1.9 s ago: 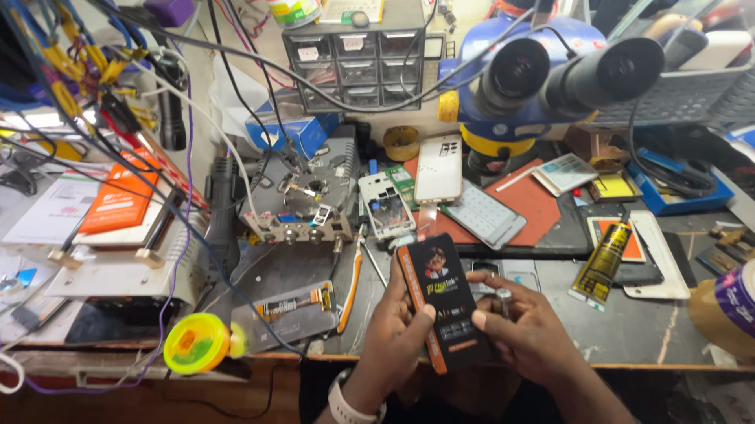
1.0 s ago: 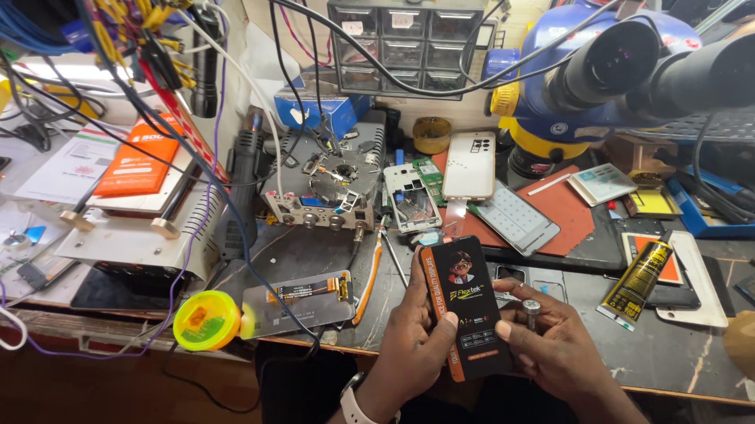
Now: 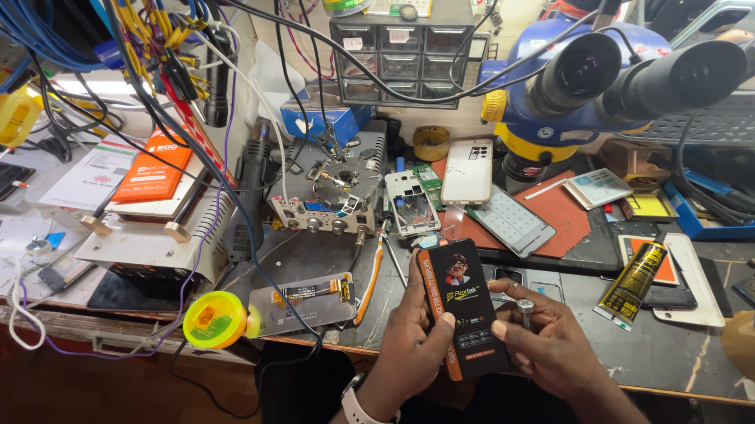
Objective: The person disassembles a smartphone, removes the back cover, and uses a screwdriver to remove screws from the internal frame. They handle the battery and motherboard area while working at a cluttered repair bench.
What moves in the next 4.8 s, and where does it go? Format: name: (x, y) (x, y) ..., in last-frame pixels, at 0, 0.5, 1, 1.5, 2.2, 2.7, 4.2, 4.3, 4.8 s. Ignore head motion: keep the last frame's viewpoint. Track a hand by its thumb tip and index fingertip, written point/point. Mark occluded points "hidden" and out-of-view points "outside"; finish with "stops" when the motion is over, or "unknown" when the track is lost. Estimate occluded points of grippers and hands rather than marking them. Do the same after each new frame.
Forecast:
smartphone with open back and printed screen film: (462, 309) (462, 310) (462, 309) (461, 309) (461, 309) (459, 309) (421, 345) (419, 346) (433, 352)
silver precision screwdriver: (525, 314) (524, 313) (524, 313) (523, 313) (524, 313) (521, 315) (568, 323) (580, 309) (514, 314)
left hand: (447, 317)/(423, 252) (446, 317)/(420, 251) (447, 317)/(418, 251) (447, 317)/(418, 252) (446, 317)/(418, 252) (444, 318)/(419, 253) (398, 288)/(469, 317) (398, 290)/(467, 318) (411, 296)/(484, 316)
right hand: (500, 327)/(487, 289) (499, 327)/(487, 290) (499, 327)/(487, 290) (497, 326)/(485, 291) (498, 326)/(484, 291) (495, 329)/(484, 287) (561, 316)/(539, 314) (556, 308)/(554, 291) (512, 327)/(526, 305)

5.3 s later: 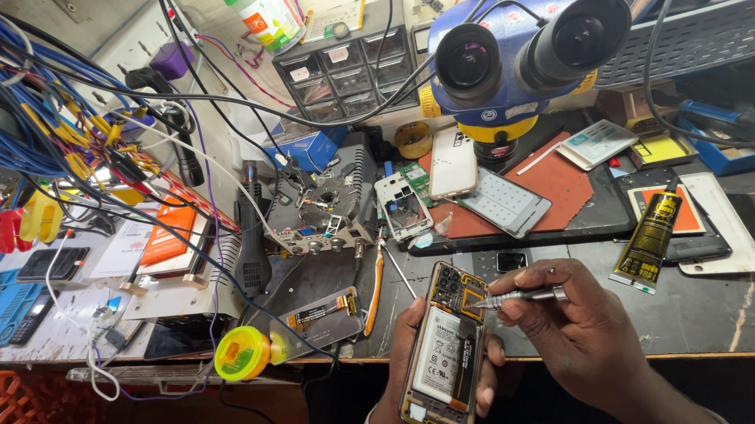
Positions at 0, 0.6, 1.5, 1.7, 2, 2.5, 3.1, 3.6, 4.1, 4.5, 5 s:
smartphone with open back and printed screen film: (446, 346) (436, 322) (437, 319) (435, 317) (436, 317) (434, 314) (427, 312) (426, 311) (429, 311) (427, 309) (433, 316)
silver precision screwdriver: (517, 297) (486, 294) (489, 283) (487, 277) (488, 279) (486, 276) (495, 289) (494, 287) (488, 281) (491, 285) (495, 290)
left hand: (419, 297)/(489, 300) (410, 281)/(460, 316) (416, 273)/(471, 324) (415, 274)/(468, 315) (414, 272)/(470, 318) (412, 271)/(468, 321) (400, 265)/(466, 272) (400, 267)/(463, 275) (401, 268)/(466, 275) (401, 266)/(465, 273) (407, 277)/(482, 307)
right hand: (515, 309)/(524, 285) (484, 305)/(481, 280) (476, 296)/(476, 255) (478, 287)/(479, 259) (480, 290)/(475, 260) (486, 290)/(482, 262) (504, 300)/(505, 280) (501, 298)/(500, 280) (488, 291)/(480, 260) (487, 292)/(484, 270) (498, 303)/(499, 277)

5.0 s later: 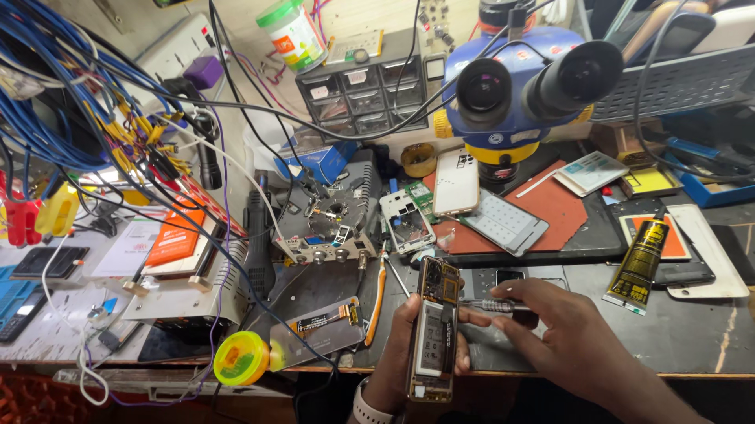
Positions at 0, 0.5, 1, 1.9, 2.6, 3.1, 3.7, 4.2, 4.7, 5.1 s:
smartphone with open back and printed screen film: (434, 330) (436, 332) (438, 335) (433, 331) (414, 321) (416, 323) (416, 323) (425, 325) stops
silver precision screwdriver: (495, 306) (551, 299) (452, 320) (481, 313) (528, 293) (489, 298) (488, 300) (488, 290) (482, 292) (491, 296)
left hand: (410, 290)/(482, 323) (411, 292)/(485, 325) (413, 300)/(462, 324) (409, 293)/(470, 318) (388, 283)/(448, 277) (389, 283)/(452, 279) (390, 283)/(452, 278) (399, 282)/(458, 281) (400, 283)/(459, 284) (400, 285)/(459, 288)
right hand: (499, 318)/(500, 294) (550, 293)/(534, 294) (451, 331)/(436, 299) (480, 323)/(475, 312) (504, 299)/(501, 290) (487, 309)/(498, 289) (486, 309)/(495, 291) (484, 298)/(497, 270) (475, 301)/(483, 281) (477, 303)/(487, 277)

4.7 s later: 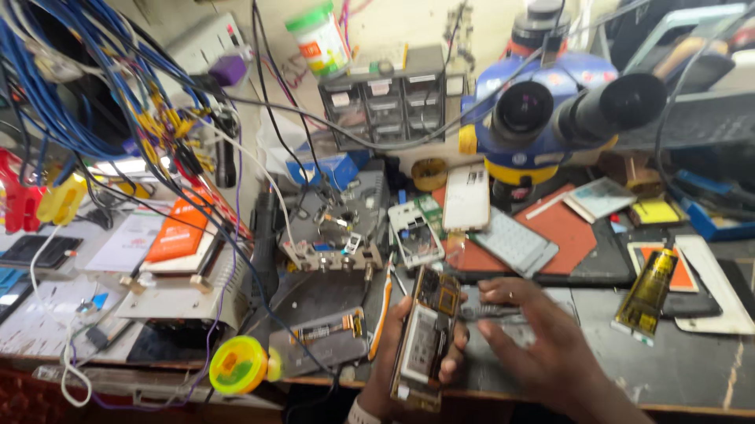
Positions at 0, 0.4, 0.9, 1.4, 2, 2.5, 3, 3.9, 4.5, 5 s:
left hand: (404, 296)/(463, 301) (404, 299)/(463, 305) (409, 291)/(464, 324) (404, 295)/(460, 313) (408, 294)/(463, 335) (410, 297)/(463, 329) (411, 302)/(464, 334) (414, 299)/(468, 342) (410, 302)/(462, 330) (406, 299)/(465, 303)
right hand: (482, 320)/(491, 300) (482, 322)/(494, 296) (486, 324)/(501, 302) (485, 323)/(493, 305) (479, 320)/(490, 293) (477, 315)/(487, 288) (478, 327)/(487, 299) (474, 324)/(486, 300) (473, 324)/(493, 297) (496, 324)/(509, 296)

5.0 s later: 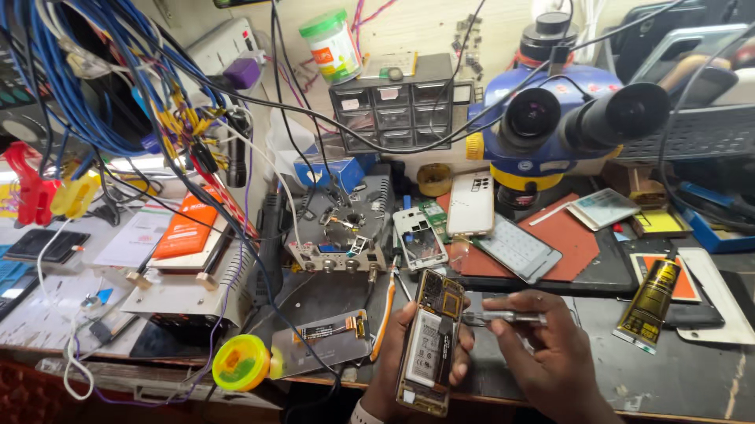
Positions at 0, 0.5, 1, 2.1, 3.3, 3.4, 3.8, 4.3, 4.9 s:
smartphone with open back and printed screen film: (431, 343) (431, 344) (445, 338) (493, 336) (456, 341) (441, 337) (417, 327) (406, 333) (473, 349)
silver precision screwdriver: (499, 318) (502, 321) (545, 312) (547, 342) (590, 316) (598, 324) (581, 337) (502, 363) (546, 349)
left hand: (409, 302)/(466, 307) (410, 301)/(466, 304) (436, 307)/(462, 296) (466, 348)/(460, 305) (429, 317)/(477, 315) (414, 312)/(475, 314) (396, 319)/(428, 305) (409, 351)/(405, 310) (489, 373)/(486, 351)
right hand: (498, 329)/(511, 301) (502, 335)/(516, 310) (528, 319)/(544, 271) (526, 359)/(516, 334) (579, 322)/(555, 325) (610, 313)/(585, 310) (580, 346)/(591, 318) (504, 374)/(506, 350) (556, 358)/(560, 335)

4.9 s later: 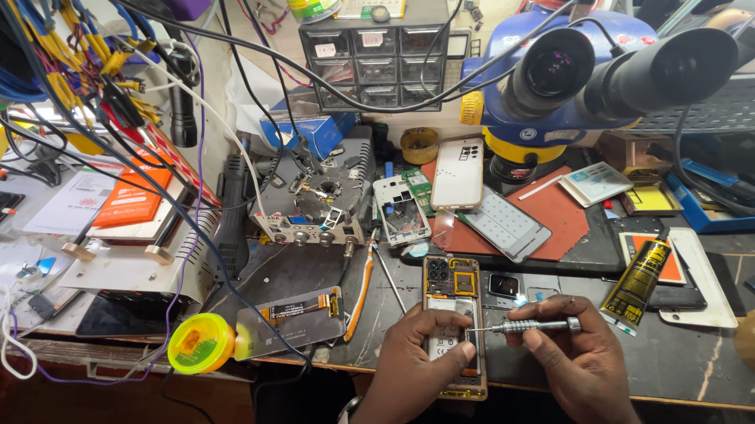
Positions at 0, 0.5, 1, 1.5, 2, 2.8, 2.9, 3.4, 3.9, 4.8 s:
silver precision screwdriver: (526, 326) (524, 333) (531, 332) (528, 274) (522, 265) (513, 310) (514, 312) (516, 322) (516, 322) (496, 284)
left hand: (467, 352)/(466, 329) (467, 343)/(463, 337) (468, 346)/(460, 324) (459, 345)/(464, 309) (458, 345)/(465, 310) (458, 334)/(456, 325) (457, 335)/(454, 326) (459, 337)/(454, 328) (458, 337)/(457, 327) (460, 342)/(460, 317)
right hand: (535, 336)/(541, 312) (529, 342)/(537, 319) (532, 343)/(544, 317) (522, 284)/(540, 259) (517, 273)/(533, 248) (519, 313)/(521, 294) (519, 317)/(522, 297) (517, 334)/(527, 307) (516, 333)/(526, 306) (489, 299)/(500, 267)

